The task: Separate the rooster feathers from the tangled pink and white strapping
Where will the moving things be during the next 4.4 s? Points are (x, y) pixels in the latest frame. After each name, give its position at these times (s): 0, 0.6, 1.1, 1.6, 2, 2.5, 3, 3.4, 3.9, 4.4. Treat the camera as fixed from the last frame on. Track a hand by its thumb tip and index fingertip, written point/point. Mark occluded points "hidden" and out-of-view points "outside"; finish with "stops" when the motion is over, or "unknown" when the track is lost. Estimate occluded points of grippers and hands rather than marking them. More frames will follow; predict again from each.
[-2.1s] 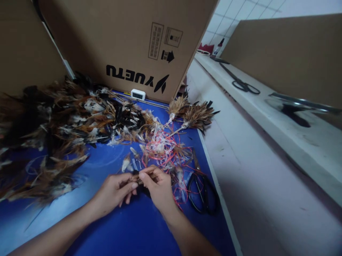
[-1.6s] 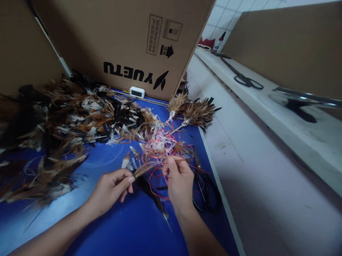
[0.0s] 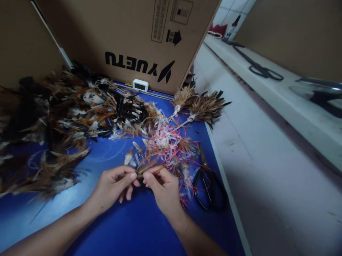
small bunch of brown rooster feathers: (145, 169) (146, 168) (148, 170) (150, 171) (152, 171) (148, 168) (131, 150) stops
left hand: (137, 173)/(137, 180) (138, 174)/(139, 182) (138, 176)/(138, 185) (137, 179)/(140, 183) (133, 183)/(140, 179) (129, 177)/(134, 175) (123, 161)/(125, 166) stops
right hand: (145, 173)/(146, 177) (145, 172)/(145, 177) (142, 175)/(141, 179) (143, 174)/(143, 180) (144, 173)/(145, 180) (147, 176)/(149, 169) (175, 158)/(189, 169) (171, 157)/(185, 168) (176, 156)/(190, 167) (177, 157)/(191, 168)

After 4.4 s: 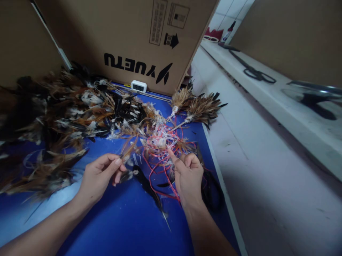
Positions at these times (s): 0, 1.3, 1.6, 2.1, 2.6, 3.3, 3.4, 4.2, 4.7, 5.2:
small bunch of brown rooster feathers: (129, 150) (130, 151) (130, 151) (130, 152) (144, 170) (148, 174) stops
left hand: (120, 161)/(121, 166) (121, 161)/(122, 167) (122, 161)/(122, 166) (122, 162)/(123, 168) (132, 175)/(132, 183) (136, 180)/(137, 190) (137, 179)/(137, 190) (137, 177)/(136, 185) stops
right hand: (174, 157)/(187, 168) (173, 157)/(187, 170) (173, 157)/(186, 167) (172, 158)/(183, 166) (136, 185)/(138, 184) (140, 179)/(139, 181) (140, 179)/(139, 180) (141, 176)/(139, 183) (140, 178)/(140, 186) (141, 178)/(141, 187)

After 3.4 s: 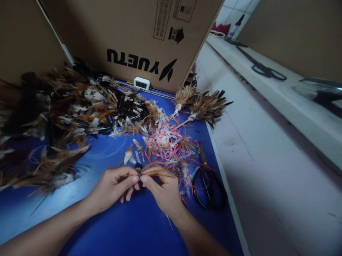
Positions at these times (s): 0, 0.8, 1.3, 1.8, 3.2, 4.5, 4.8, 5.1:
small bunch of brown rooster feathers: (151, 171) (150, 168) (150, 169) (150, 169) (147, 164) (150, 170) stops
left hand: (139, 177)/(139, 187) (139, 174)/(139, 182) (139, 176)/(139, 184) (138, 175)/(138, 184) (137, 172)/(136, 179) (139, 177)/(139, 184) (141, 174)/(139, 189) (143, 175)/(139, 186)
right hand: (143, 177)/(141, 177) (143, 174)/(141, 180) (143, 176)/(143, 183) (144, 175)/(143, 184) (146, 175)/(143, 176) (143, 174)/(141, 179) (144, 175)/(141, 181) (143, 176)/(140, 184)

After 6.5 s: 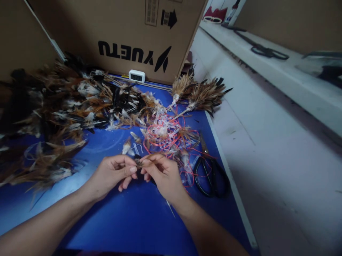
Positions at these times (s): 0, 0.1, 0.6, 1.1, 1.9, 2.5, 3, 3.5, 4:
small bunch of brown rooster feathers: (141, 163) (142, 163) (121, 131) (121, 129) (119, 129) (117, 127) (131, 148) (138, 137) (143, 144)
fluffy dark brown feather: hidden hidden (126, 164) (126, 164) (126, 164) (128, 161) (126, 143) hidden hidden
left hand: (138, 167)/(136, 171) (137, 165)/(134, 171) (119, 145)/(116, 147) (119, 144)/(117, 148) (119, 144)/(117, 148) (117, 142)/(114, 146) (126, 150)/(125, 155) (131, 150)/(128, 156) (134, 152)/(131, 157)
right hand: (144, 161)/(142, 164) (149, 157)/(145, 159) (149, 160)/(144, 159) (153, 160)/(153, 163) (155, 155)/(151, 154) (140, 162)/(136, 163) (131, 156)/(130, 148) (40, 159)/(32, 162) (58, 167)/(57, 166)

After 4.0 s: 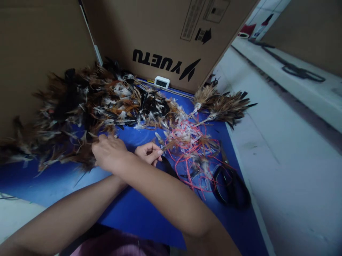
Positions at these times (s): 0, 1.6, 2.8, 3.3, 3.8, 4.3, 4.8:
small bunch of brown rooster feathers: (172, 144) (147, 116) (156, 125) (173, 144) (174, 146) stops
slender brown feather: hidden hidden (160, 145) (175, 171) (175, 166) (170, 172) (178, 158)
left hand: (164, 150)/(159, 154) (145, 129)/(143, 134) (153, 136)/(150, 139) (166, 152)/(163, 155) (166, 153)/(162, 159) (168, 156)/(164, 161) (168, 156)/(164, 160)
right hand: (98, 154)/(96, 153) (134, 138)/(129, 141) (162, 151)/(165, 148) (174, 166)/(173, 162) (174, 158)/(170, 155) (170, 161)/(164, 161) (174, 157)/(171, 157)

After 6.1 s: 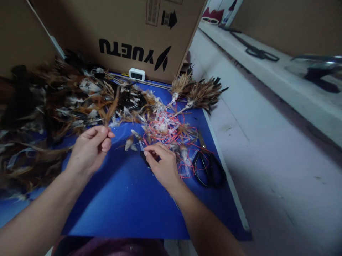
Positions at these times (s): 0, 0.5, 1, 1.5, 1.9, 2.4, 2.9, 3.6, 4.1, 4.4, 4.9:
small bunch of brown rooster feathers: (111, 111) (100, 108) (103, 110) (129, 127) (146, 146) (149, 149) (144, 140) (145, 143) (147, 147) stops
small white and tan feather: (129, 144) (130, 139) (132, 135) (145, 153) (141, 152) (142, 164) (141, 158) (146, 148) hidden hidden hidden
left hand: (111, 129)/(108, 133) (102, 125)/(101, 126) (106, 126)/(104, 127) (128, 140)/(126, 145) (138, 153)/(137, 156) (141, 154)/(139, 160) (137, 150)/(135, 155) (139, 152)/(137, 157) (141, 154)/(137, 159) stops
right hand: (148, 152)/(143, 152) (130, 149)/(125, 148) (133, 133)/(132, 137) (146, 147)/(148, 149) (144, 152)/(145, 152) (142, 156)/(143, 156) (138, 158)/(139, 160) (150, 153)/(146, 154) (148, 155)/(146, 155) (148, 155)/(145, 155) (156, 149)/(152, 146)

